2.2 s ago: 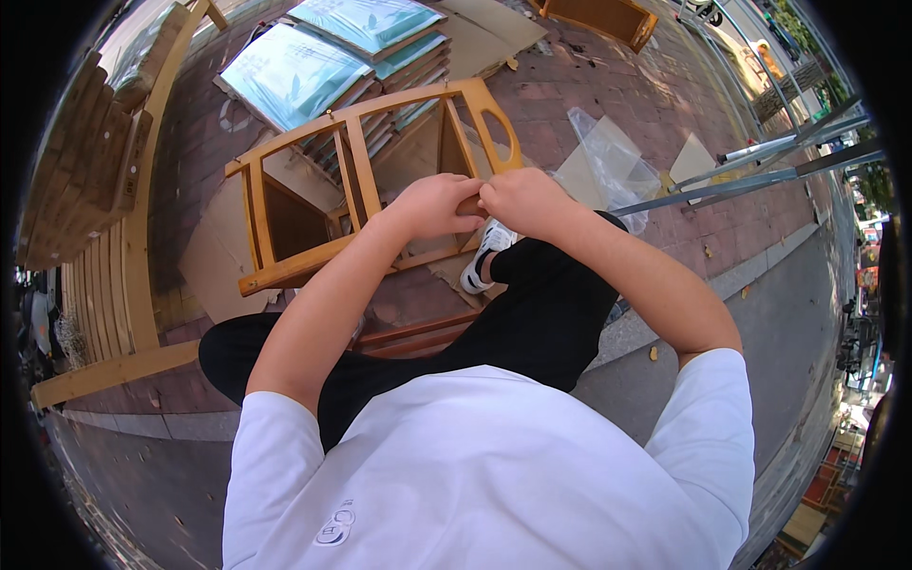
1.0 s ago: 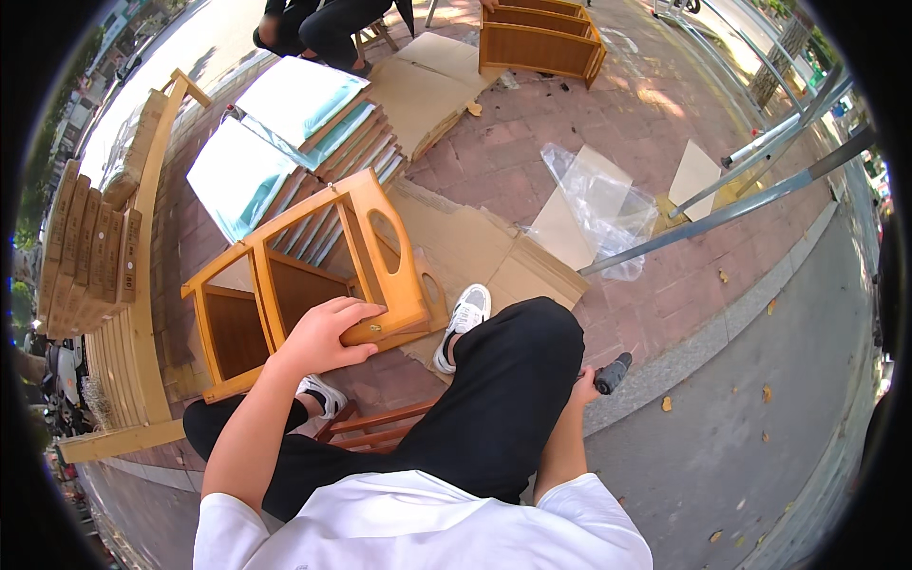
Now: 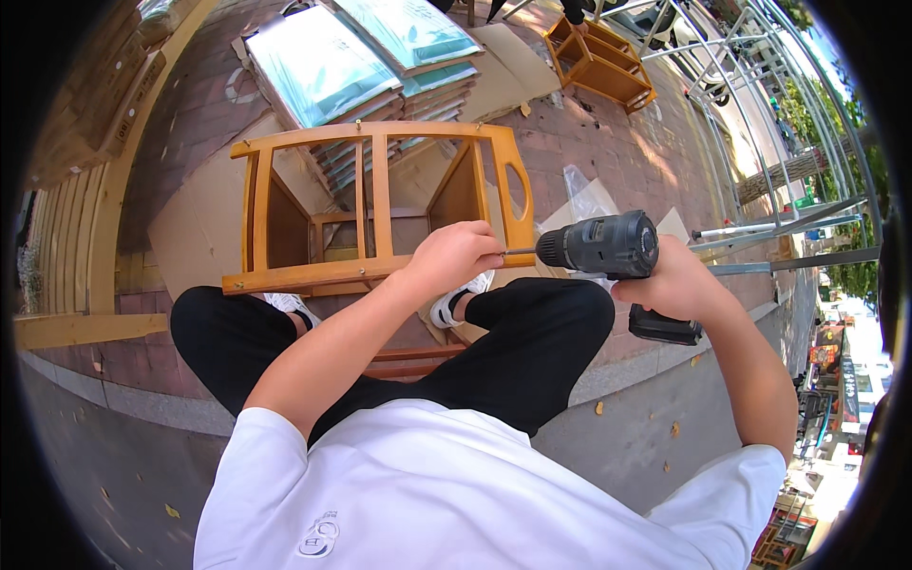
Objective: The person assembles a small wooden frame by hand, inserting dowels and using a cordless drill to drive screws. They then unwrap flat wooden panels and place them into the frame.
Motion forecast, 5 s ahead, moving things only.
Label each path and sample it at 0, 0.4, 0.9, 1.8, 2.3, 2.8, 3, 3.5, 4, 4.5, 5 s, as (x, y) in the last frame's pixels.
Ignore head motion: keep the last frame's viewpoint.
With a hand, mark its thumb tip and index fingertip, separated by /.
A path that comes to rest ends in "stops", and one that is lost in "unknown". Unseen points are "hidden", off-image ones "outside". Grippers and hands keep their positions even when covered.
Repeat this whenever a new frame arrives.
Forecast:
cordless drill: (620, 259) (613, 255) (586, 244) (615, 242) (610, 243) (597, 243) (594, 242) (591, 234) (601, 88) (564, 75) (558, 73)
left hand: (498, 261)/(498, 254) (498, 262)/(497, 257) (491, 262)/(492, 254) (478, 266)/(478, 257) (479, 264)/(472, 267) (479, 266)/(476, 264) (479, 266)/(478, 262) (478, 266)/(478, 261) (479, 267)/(476, 260) (481, 270)/(470, 275) (481, 269)/(470, 278)
right hand: (623, 295)/(613, 269) (621, 286)/(613, 265) (620, 267)/(601, 243) (611, 270)/(604, 253) (618, 274)/(607, 252) (606, 268)/(605, 255) (606, 271)/(600, 256) (610, 272)/(603, 255) (603, 132)/(612, 135) (577, 120)/(582, 120) (579, 118)/(583, 113)

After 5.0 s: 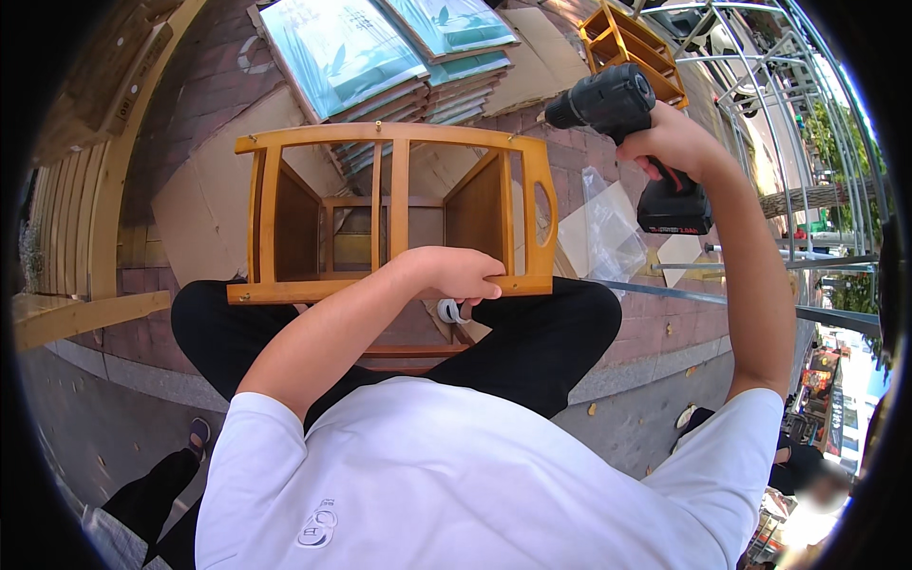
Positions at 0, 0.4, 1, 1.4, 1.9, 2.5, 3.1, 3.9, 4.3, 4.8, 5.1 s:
cordless drill: (623, 121) (619, 117) (596, 93) (594, 96) (597, 91) (606, 93) (501, 35) (454, 45) (469, 41) (440, 47) (441, 50)
left hand: (498, 290)/(485, 295) (499, 292)/(489, 291) (500, 291)/(487, 292) (499, 291)/(486, 293) (502, 295)/(489, 295) (505, 297)/(495, 288) (364, 120)/(352, 125) stops
right hand: (625, 153)/(630, 147) (626, 153)/(627, 144) (626, 132)/(615, 120) (619, 134)/(608, 123) (635, 116)/(617, 98) (635, 119)/(622, 100) (497, 68)/(507, 64) (474, 73)/(479, 64) (491, 81)/(473, 76) (475, 77)/(478, 73) (477, 82)/(477, 77)

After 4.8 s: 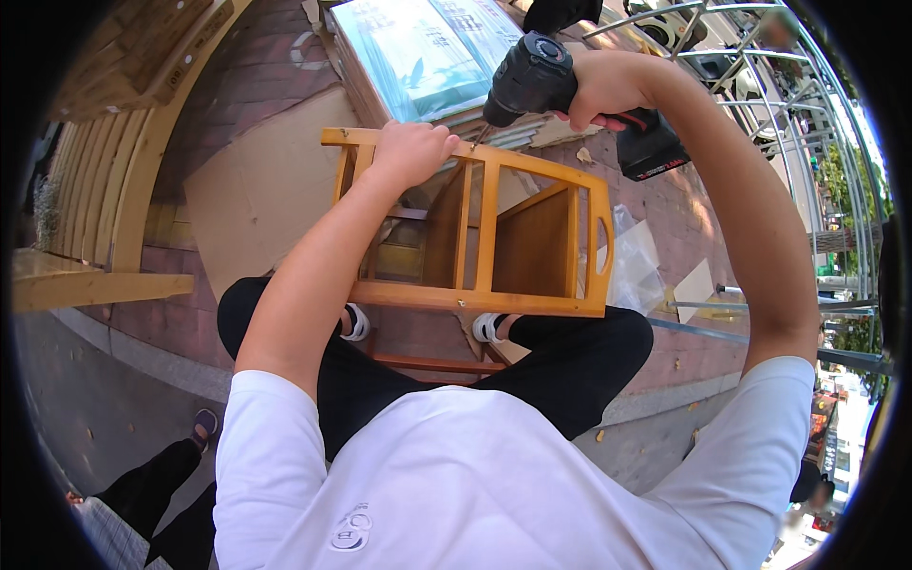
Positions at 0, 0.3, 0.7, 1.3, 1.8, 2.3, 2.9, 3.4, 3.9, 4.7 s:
wooden shelf rack: (467, 227) (466, 226) (465, 226) (470, 226) (463, 231) (454, 236) (457, 237) (454, 235) (448, 236) (443, 234)
cordless drill: (553, 90) (550, 92) (550, 93) (569, 72) (619, 285) (601, 326) (580, 331) (539, 299) (537, 304) (556, 302)
left hand: (454, 137)/(433, 144) (454, 136)/(434, 144) (454, 136)/(434, 144) (457, 137)/(438, 145) (457, 169)/(449, 160) (442, 271)/(414, 291) (444, 272)/(417, 289) (441, 273)/(414, 290) stops
right hand: (581, 125)/(581, 120) (580, 129)/(578, 123) (574, 130)/(573, 125) (601, 107)/(593, 96) (615, 322)/(604, 288) (594, 363)/(590, 328) (597, 361)/(582, 335) (587, 327)/(581, 308) (582, 328)/(577, 312) (602, 306)/(566, 274)

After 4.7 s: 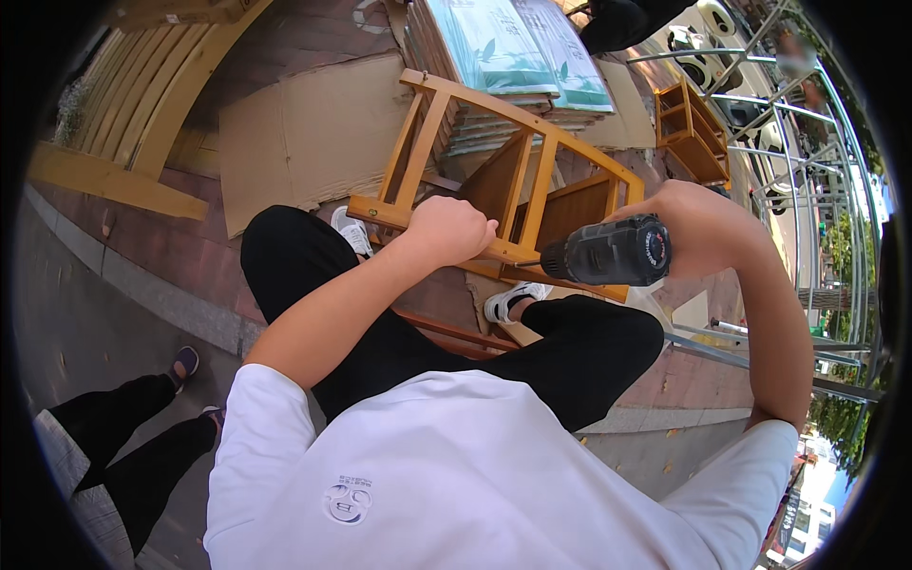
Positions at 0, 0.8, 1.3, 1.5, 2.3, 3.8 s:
cordless drill: (613, 252) (532, 19) (515, 13) outside (493, 8) outside
left hand: (491, 226)/(458, 241) (438, 80)/(439, 78) (441, 80)/(445, 78) (440, 80)/(442, 80) (421, 76)/(431, 75) (424, 78)/(433, 74)
right hand: (652, 261)/(624, 229) (539, 48)/(553, 49) (541, 44)/(548, 41) (526, 12)/(514, 10) (532, 34)/(538, 33) (562, 5)/outside

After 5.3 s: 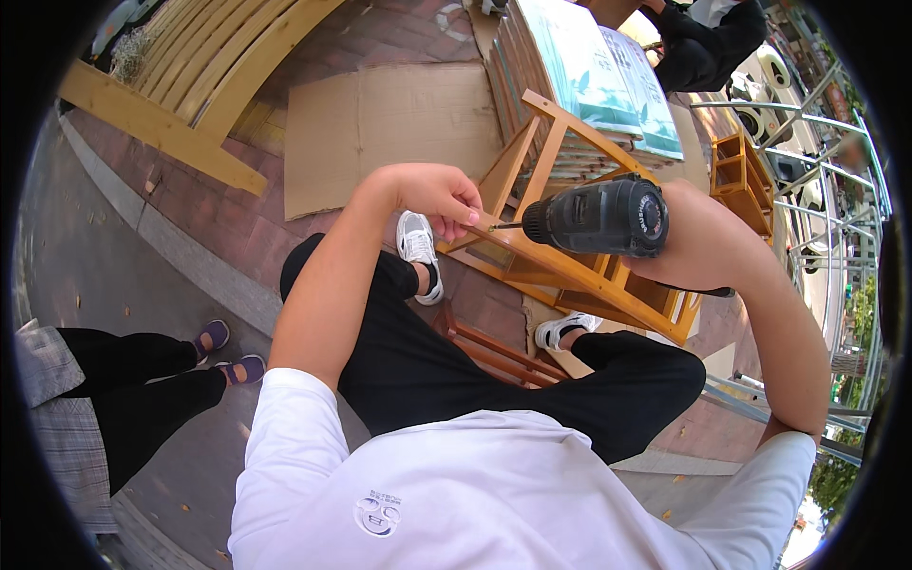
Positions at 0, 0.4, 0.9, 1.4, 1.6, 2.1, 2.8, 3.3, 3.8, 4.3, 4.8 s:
wooden shelf rack: (577, 235) (603, 233) (607, 243) (606, 241) (607, 240) (605, 235) (628, 240) (593, 224) (664, 271) (680, 283) (709, 234)
cordless drill: (601, 219) (454, 205) (565, 214) (556, 198) (552, 197) (548, 190) (771, 426) (624, 445) (605, 416) (622, 422) (622, 422)
left hand: (477, 219)/(473, 225) (440, 220)/(451, 215) (467, 221)/(464, 227) (471, 221)/(462, 226) (470, 221)/(462, 226) (468, 219)/(462, 225) (447, 216)/(447, 219) (455, 201)/(465, 171) (592, 302)/(606, 275) (593, 301)/(594, 274) (616, 159)/(581, 135)
right hand: (639, 265)/(633, 243) (585, 177)/(577, 170) (637, 234)/(629, 220) (623, 218)/(619, 204) (621, 218)/(617, 205) (616, 212)/(605, 195) (764, 431)/(779, 416) (613, 439)/(610, 441) (586, 405)/(584, 410) (566, 392)/(566, 388) (697, 380)/(699, 376)

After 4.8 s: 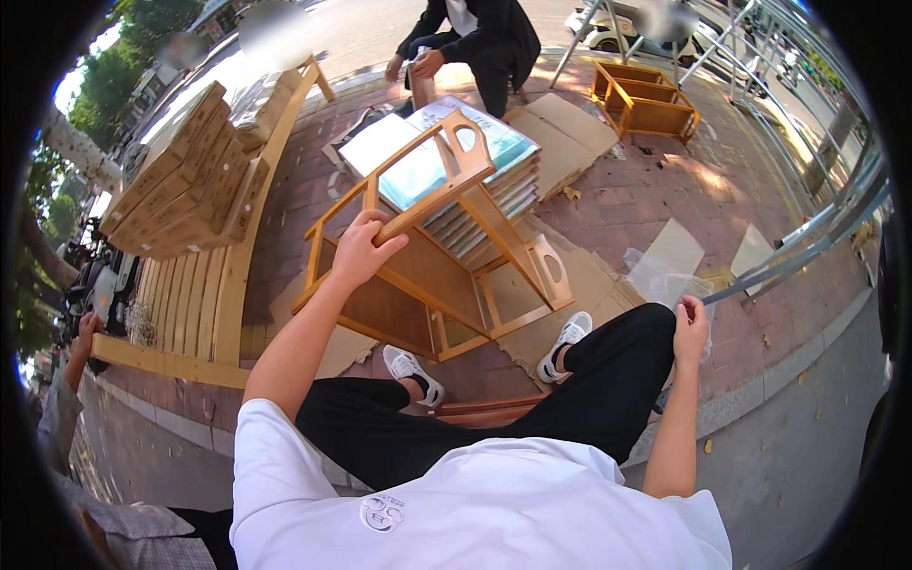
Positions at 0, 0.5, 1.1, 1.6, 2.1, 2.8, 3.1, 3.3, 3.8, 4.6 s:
wooden shelf rack: (428, 242) (164, 320) (142, 394) (264, 399) (322, 423) (305, 346) (305, 346) (305, 346) (305, 346) hidden
blue utility knife: hidden hidden hidden hidden hidden (616, 423) (598, 437) (597, 443) hidden hidden
wrapped flat panel pack with teal and white label: (392, 160) (392, 160) (392, 160) (392, 160) (392, 160) (392, 160) (392, 160) (392, 160) (422, 161) (410, 197)
left hand: (403, 238)/(381, 242) (187, 338)/(213, 333) (184, 496)/(197, 495) (311, 489)/(306, 489) (346, 494)/(342, 496) (460, 259)/(465, 255) (477, 306)/(476, 305) (453, 337)/(450, 336) (417, 195)/(410, 214) (406, 247)/(414, 254)
right hand: (681, 305)/(684, 299) (603, 125)/(573, 121) (261, 103)/(266, 100) (284, 313)/(279, 304) (329, 335)/(318, 317) (620, 428)/(622, 426) (594, 437)/(596, 450) (588, 437)/(587, 445) (614, 403)/(618, 407) (619, 394)/(623, 391)

